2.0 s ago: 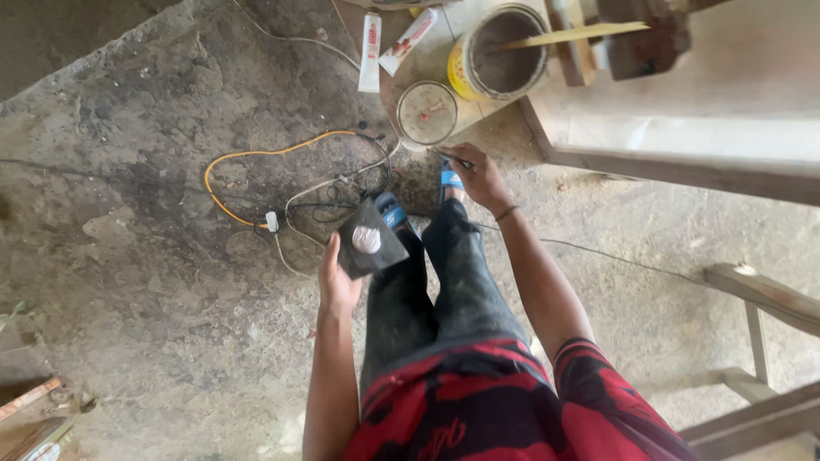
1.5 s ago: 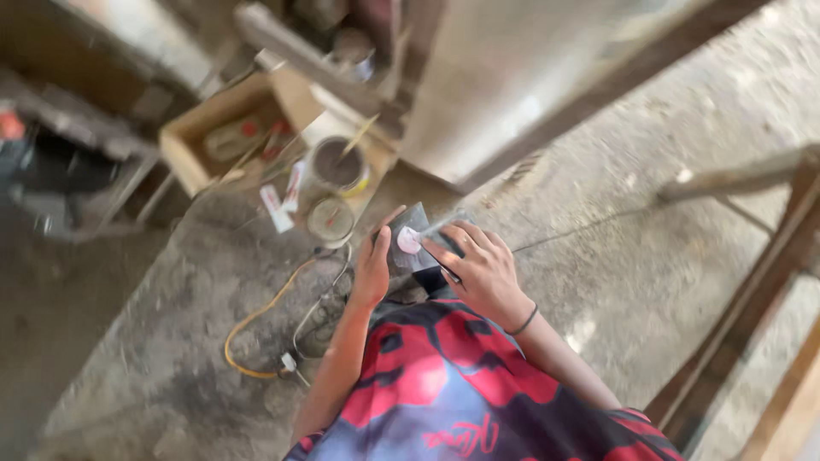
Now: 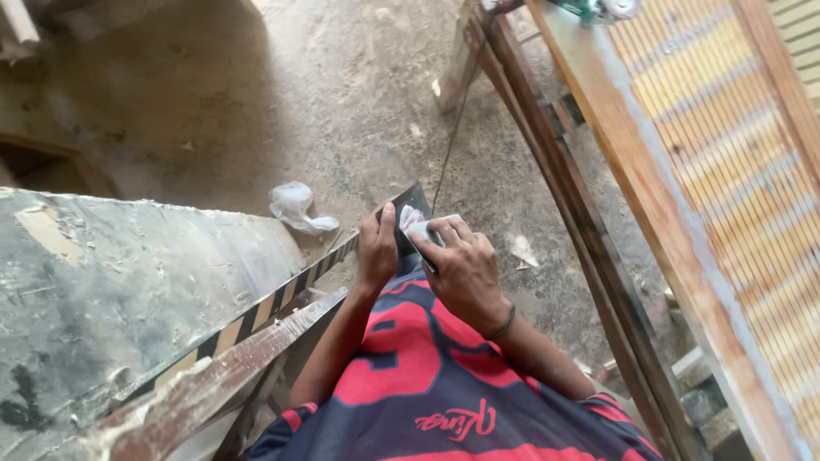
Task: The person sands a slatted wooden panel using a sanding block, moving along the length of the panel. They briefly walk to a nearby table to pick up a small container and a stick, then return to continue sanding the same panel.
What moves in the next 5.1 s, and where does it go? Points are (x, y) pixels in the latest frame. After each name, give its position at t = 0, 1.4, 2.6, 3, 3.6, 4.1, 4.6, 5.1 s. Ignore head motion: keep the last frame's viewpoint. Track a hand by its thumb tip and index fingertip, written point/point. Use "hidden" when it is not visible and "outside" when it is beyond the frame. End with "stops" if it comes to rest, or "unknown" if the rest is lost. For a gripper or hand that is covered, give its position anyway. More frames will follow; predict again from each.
wide metal putty mixing plate: (407, 218) outside outside outside outside outside outside outside
small dark putty scraper: (429, 238) outside outside outside outside outside outside outside
left hand: (388, 202)/(407, 205) outside outside outside outside outside outside outside
right hand: (430, 253)/(418, 226) outside outside outside outside outside outside outside

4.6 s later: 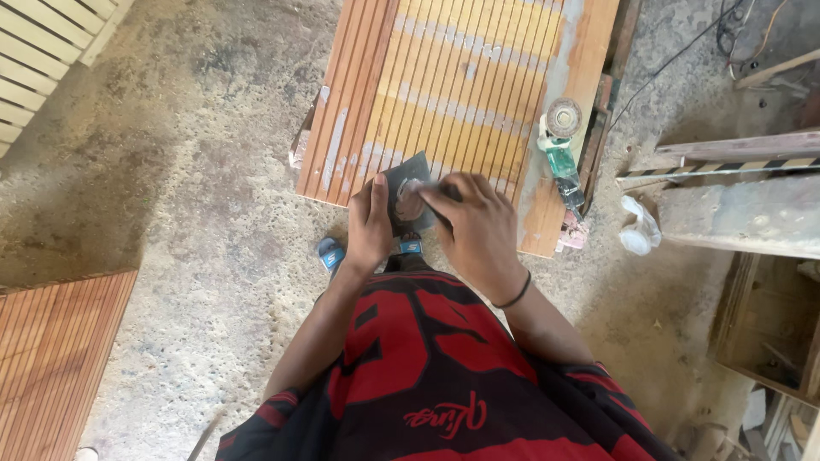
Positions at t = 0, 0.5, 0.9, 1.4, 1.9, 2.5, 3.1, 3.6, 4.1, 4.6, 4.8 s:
wide metal putty mixing plate: (409, 193) (403, 199) (403, 201) (403, 203) (400, 206) (390, 205) (390, 208) (371, 188) (338, 188) (189, 196) (202, 228)
small dark putty scraper: (441, 197) (432, 205) (437, 221) (434, 216) (435, 217) (418, 218) (414, 198) (386, 210) (355, 226) (301, 208) (286, 182)
left hand: (377, 176)/(396, 202) (368, 180)/(386, 207) (370, 181)/(387, 207) (373, 183)/(391, 206) (368, 188)/(384, 213) (359, 188)/(381, 200) (365, 188)/(386, 199) (345, 182)/(358, 205) (316, 194)/(309, 168) (129, 230)/(173, 215) (142, 259)/(179, 213)
right hand: (430, 225)/(415, 200) (421, 230)/(409, 211) (433, 235)/(418, 218) (427, 233)/(409, 216) (424, 236)/(411, 217) (415, 231)/(400, 213) (420, 214)/(400, 194) (392, 248)/(362, 228) (369, 247)/(335, 234) (322, 197)/(296, 192) (335, 165)/(287, 165)

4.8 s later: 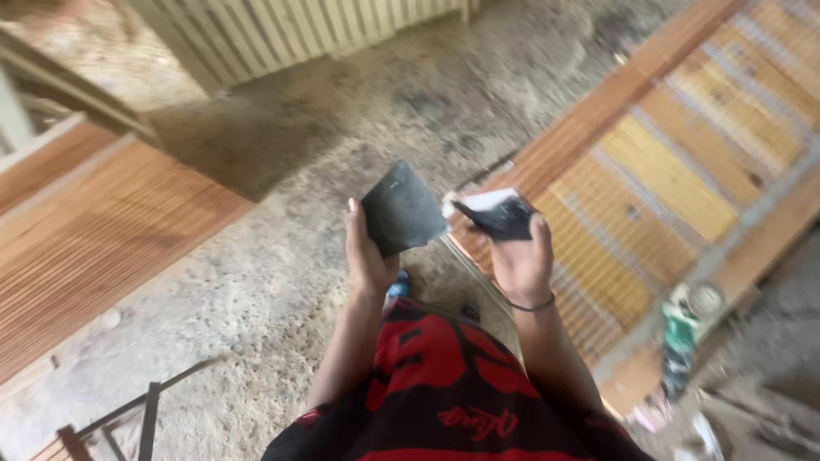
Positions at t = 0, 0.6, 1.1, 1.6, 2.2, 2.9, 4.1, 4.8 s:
wide metal putty mixing plate: (401, 210) (444, 243) (431, 236) (458, 237) (436, 253) (418, 262) (424, 89) outside
small dark putty scraper: (497, 215) (488, 239) (491, 237) (510, 250) (517, 246) (492, 258) (473, 150) outside
left hand: (356, 205)/(393, 191) (408, 232)/(427, 221) (383, 230)/(408, 218) (415, 226)/(426, 225) (412, 220)/(432, 224) (397, 227)/(415, 245) (406, 59)/(428, 70) outside
right hand: (544, 225)/(506, 205) (495, 279)/(476, 256) (497, 254)/(481, 236) (536, 265)/(508, 243) (515, 231)/(526, 230) (481, 243)/(506, 241) (485, 148)/(480, 141) outside

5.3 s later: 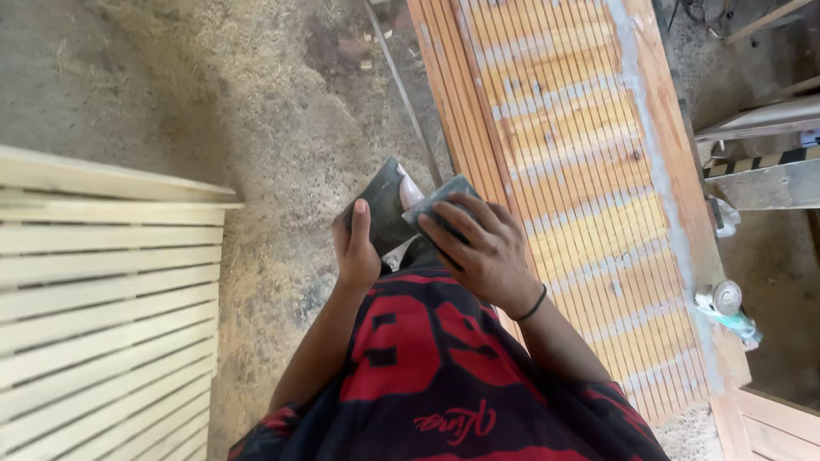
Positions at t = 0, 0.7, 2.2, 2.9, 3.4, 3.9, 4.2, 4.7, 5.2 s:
wide metal putty mixing plate: (384, 209) (377, 65) (343, 190) (352, 184) (346, 176) (354, 178) (365, 170) (431, 98) (459, 71)
small dark putty scraper: (438, 207) (553, 94) (481, 89) (473, 79) (483, 67) (494, 76) (485, 92) (497, 63) (513, 33)
left hand: (359, 209)/(375, 210) (377, 86)/(345, 56) (317, 180)/(309, 201) (323, 175)/(318, 193) (319, 172)/(318, 176) (326, 171)/(324, 185) (338, 163)/(336, 173) (400, 94)/(413, 96) (461, 93)/(432, 64)
right hand: (434, 255)/(421, 223) (570, 95)/(555, 89) (507, 110)/(480, 108) (484, 100)/(491, 96) (498, 72)/(499, 73) (493, 82)/(485, 83) (487, 96)/(477, 94) (510, 69)/(493, 59) (519, 57)/(506, 36)

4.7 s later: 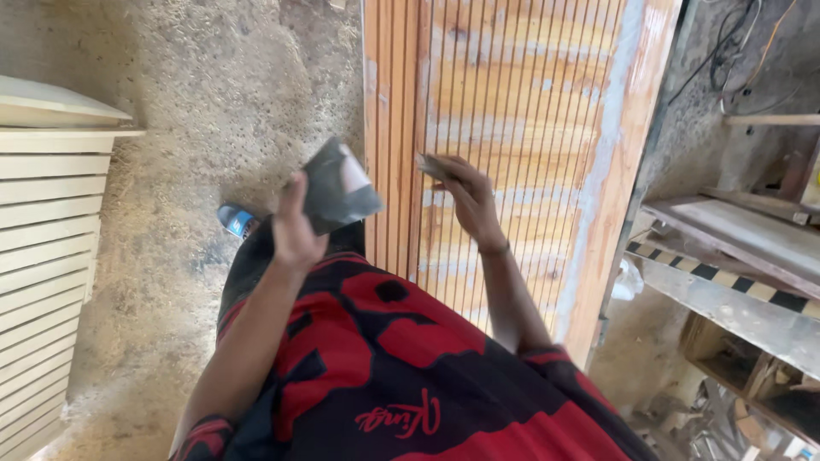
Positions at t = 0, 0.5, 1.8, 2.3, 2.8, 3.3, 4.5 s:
wide metal putty mixing plate: (338, 186) (370, 188) (251, 221) (254, 241) (252, 245) (342, 245) (349, 254)
small dark putty scraper: (433, 168) (430, 204) (433, 220) (432, 215) (421, 201) (428, 259) (414, 274)
left hand: (294, 179)/(320, 169) (367, 209)/(332, 177) (202, 220)/(210, 206) (204, 242)/(218, 227) (204, 247)/(220, 229) (305, 241)/(328, 223) (316, 254)/(325, 246)
right hand: (446, 180)/(429, 162) (430, 229)/(416, 214) (443, 242)/(423, 237) (444, 235)/(423, 232) (418, 229)/(425, 224) (443, 273)/(426, 262) (414, 299)/(400, 287)

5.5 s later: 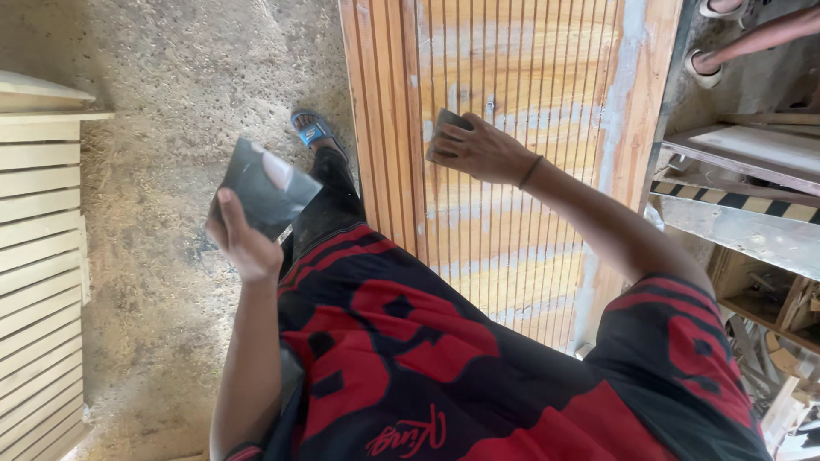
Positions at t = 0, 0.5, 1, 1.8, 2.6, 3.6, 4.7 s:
wide metal putty mixing plate: (268, 190) (278, 218) (283, 217) (293, 211) (294, 215) (368, 209) (352, 244)
small dark putty scraper: (447, 134) (437, 138) (434, 140) (433, 123) (439, 131) (399, 232) (399, 263)
left hand: (220, 193)/(239, 176) (235, 228)/(248, 218) (242, 225)/(257, 213) (258, 217)/(278, 205) (254, 219)/(275, 205) (324, 205)/(336, 194) (322, 240)/(337, 256)
right hand: (460, 164)/(433, 157) (455, 161)/(429, 163) (450, 162)/(434, 161) (450, 148)/(431, 145) (436, 147)/(421, 144) (411, 251)/(391, 241) (410, 287)/(385, 276)

